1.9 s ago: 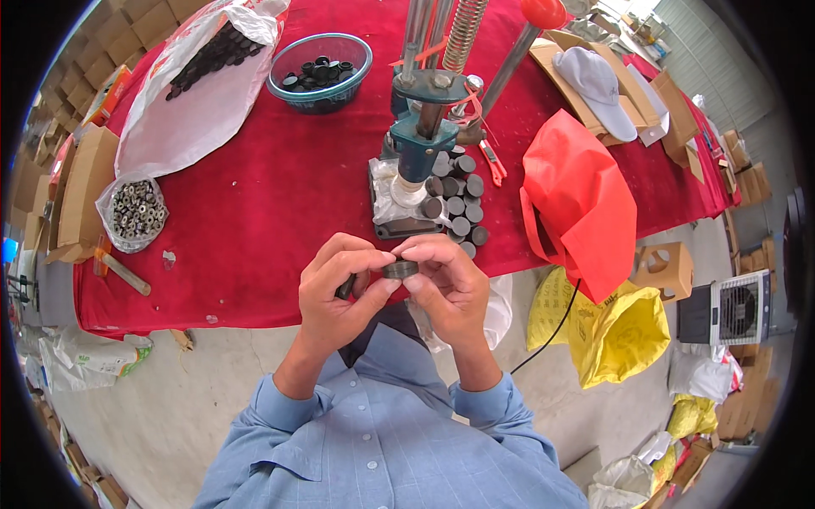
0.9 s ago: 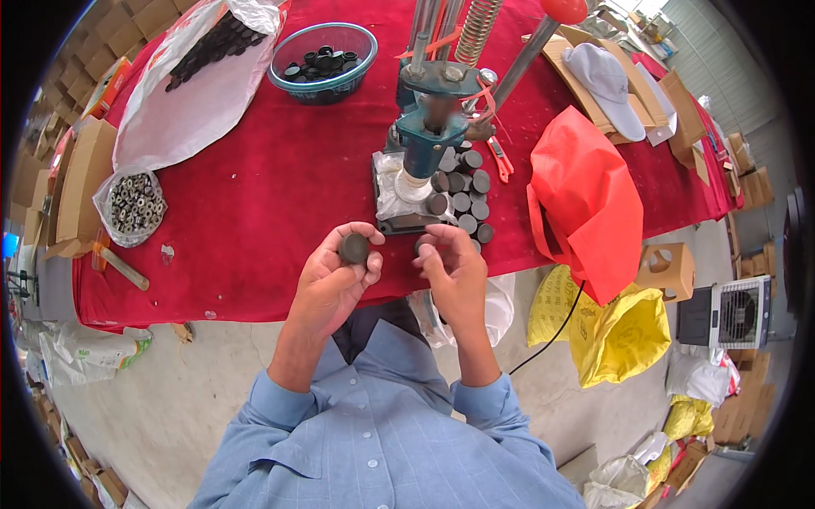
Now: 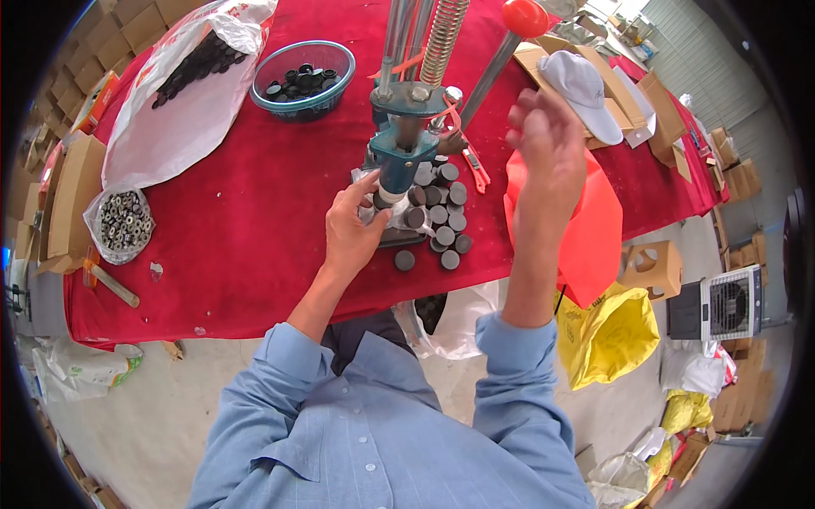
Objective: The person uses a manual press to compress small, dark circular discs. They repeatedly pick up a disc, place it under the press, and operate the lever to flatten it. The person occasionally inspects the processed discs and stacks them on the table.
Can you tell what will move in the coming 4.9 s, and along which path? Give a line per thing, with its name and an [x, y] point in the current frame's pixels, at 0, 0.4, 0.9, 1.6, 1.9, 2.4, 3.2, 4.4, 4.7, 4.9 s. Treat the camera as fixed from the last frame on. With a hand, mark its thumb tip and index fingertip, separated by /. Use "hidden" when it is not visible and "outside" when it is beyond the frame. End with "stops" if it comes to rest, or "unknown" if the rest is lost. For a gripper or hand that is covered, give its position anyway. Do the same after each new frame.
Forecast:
press lever with red knob: [494, 69] [494, 73] [483, 198] [491, 113] [491, 71] stops
dark round disc: [381, 201] [383, 205] [383, 205] [369, 226] [346, 260] [357, 263] [359, 258] [470, 247] [482, 235] [484, 234]
left hand: [387, 214]/[376, 172] [390, 212]/[375, 168] [391, 214]/[371, 169] [374, 233]/[355, 193] [347, 276]/[324, 220] [358, 286]/[327, 230] [360, 279]/[337, 232] [395, 272]/[394, 249] [413, 271]/[414, 254] [417, 269]/[417, 253]
right hand: [534, 111]/[537, 94] outside [518, 280]/[501, 273] [534, 63]/[515, 54] [518, 11]/[518, 4] [372, 279]/[368, 242] [367, 279]/[369, 249] [477, 247]/[474, 238] [484, 227]/[493, 209] [418, 235]/[427, 205]

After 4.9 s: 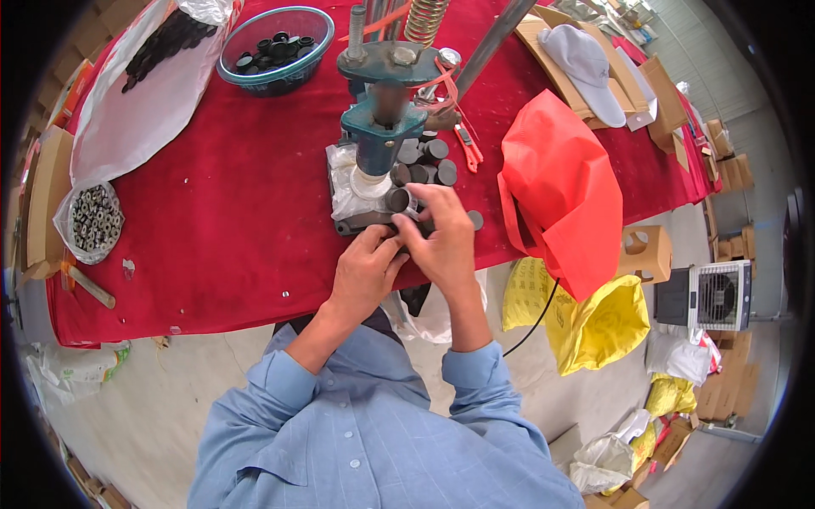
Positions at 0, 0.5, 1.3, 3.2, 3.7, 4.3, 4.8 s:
press lever with red knob: [494, 38] [494, 38] [494, 38] [494, 38] [494, 38] [494, 38] [520, 46]
dark round disc: [399, 200] [416, 203] [405, 201] [365, 194] stops
left hand: [401, 255]/[401, 238] [398, 253]/[395, 238] [387, 244]/[384, 225] [379, 195]/[357, 148] [366, 201]/[344, 158] [380, 194]/[357, 148] [378, 190]/[351, 146]
right hand: [401, 219]/[413, 186] [416, 219]/[423, 187] [408, 212]/[409, 191] [434, 139]/[434, 113] [399, 180]/[392, 147] [473, 135]/[470, 114] outside

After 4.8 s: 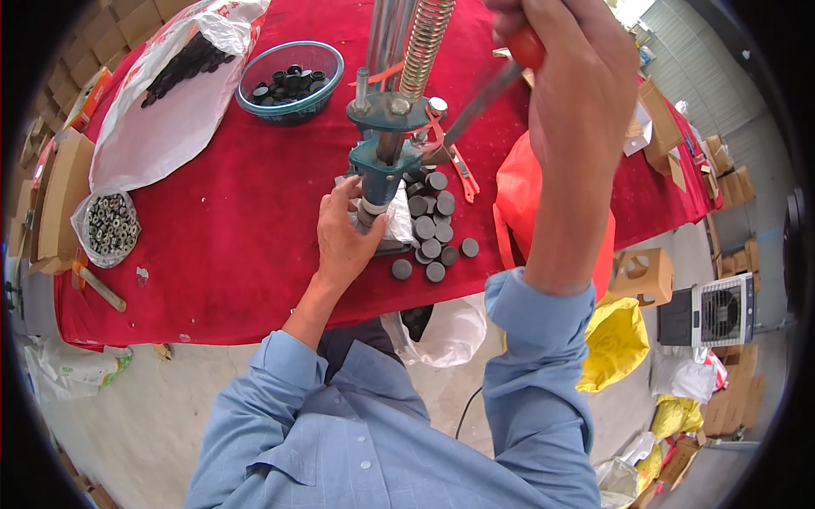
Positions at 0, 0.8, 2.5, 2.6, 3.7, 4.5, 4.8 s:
press lever with red knob: [485, 97] [464, 225] [477, 85] stops
dark round disc: [367, 218] [367, 216] [352, 270] [354, 271] [377, 286] stops
left hand: [381, 218]/[358, 177] [376, 215]/[358, 175] [345, 293]/[338, 251] [347, 292]/[338, 250] [369, 303]/[361, 270] [366, 308]/[358, 274] [361, 302]/[357, 274]
right hand: outside [486, 306]/[475, 304] [411, 236]/[421, 203] [385, 265]/[394, 232] [381, 299]/[384, 280] [404, 287]/[394, 276] [380, 299]/[378, 280]

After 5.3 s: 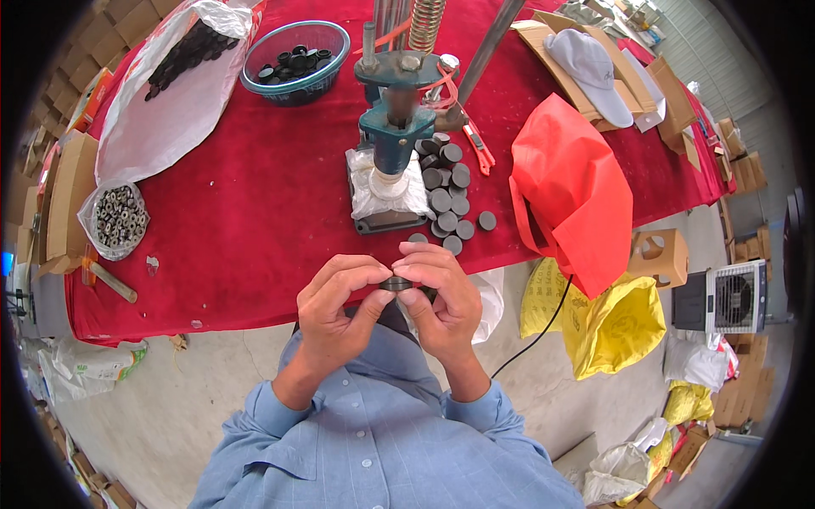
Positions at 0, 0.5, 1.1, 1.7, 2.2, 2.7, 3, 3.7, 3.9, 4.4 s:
dark round disc: [396, 282] [409, 263] [480, 207] hidden hidden hidden hidden hidden hidden hidden
pile of dark round discs: [444, 188] [444, 188] [444, 188] [437, 181] [443, 211] [458, 215] [454, 208] [456, 213] [457, 213] [452, 226]
left hand: [389, 288]/[383, 273] [383, 281]/[380, 266] [439, 262]/[441, 229] [438, 262]/[446, 231] [442, 257]/[440, 223] [443, 251]/[436, 212] [451, 257]/[440, 209] [456, 268]/[461, 225] [454, 268]/[447, 220] [452, 271]/[459, 229]
right hand: [397, 287]/[401, 266] [415, 263]/[415, 250] [484, 204]/[487, 191] [441, 194]/[444, 184] [404, 153]/[398, 142] [487, 178]/[473, 172] [484, 207]/[487, 191] [489, 265]/[503, 247] [476, 243]/[498, 216] [467, 243]/[480, 216]

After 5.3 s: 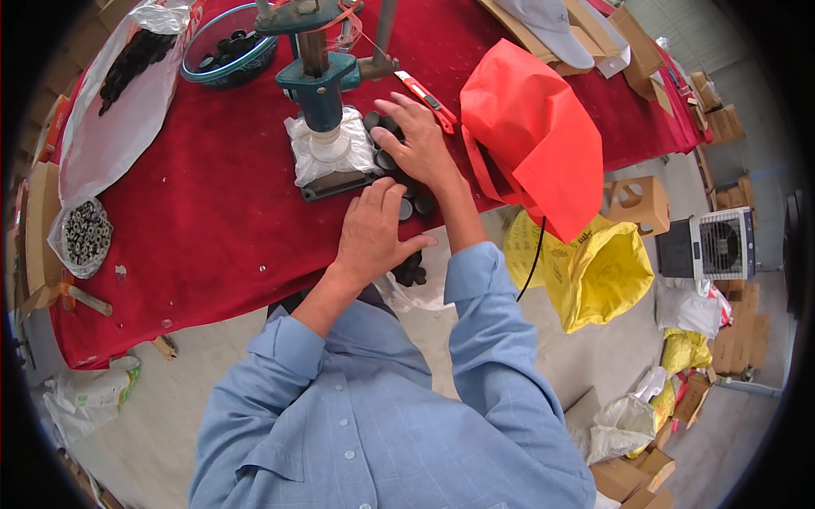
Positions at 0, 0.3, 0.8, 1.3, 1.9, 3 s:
pile of dark round discs: [399, 165] [403, 187] [419, 211] [406, 200] [409, 260] [409, 260]
white plastic sack: [423, 274] [423, 274] [423, 274] [423, 274] [423, 274] [437, 264]
left hand: [426, 234]/[402, 186] [417, 231]/[394, 192] [416, 236]/[413, 188] [404, 222]/[390, 180] [414, 233]/[429, 209] [382, 231]/[386, 212]
right hand: [376, 132]/[382, 103] [380, 162]/[382, 147] [432, 215]/[438, 194] [407, 192]/[401, 166] [438, 223]/[433, 205] [424, 308]/[423, 296]

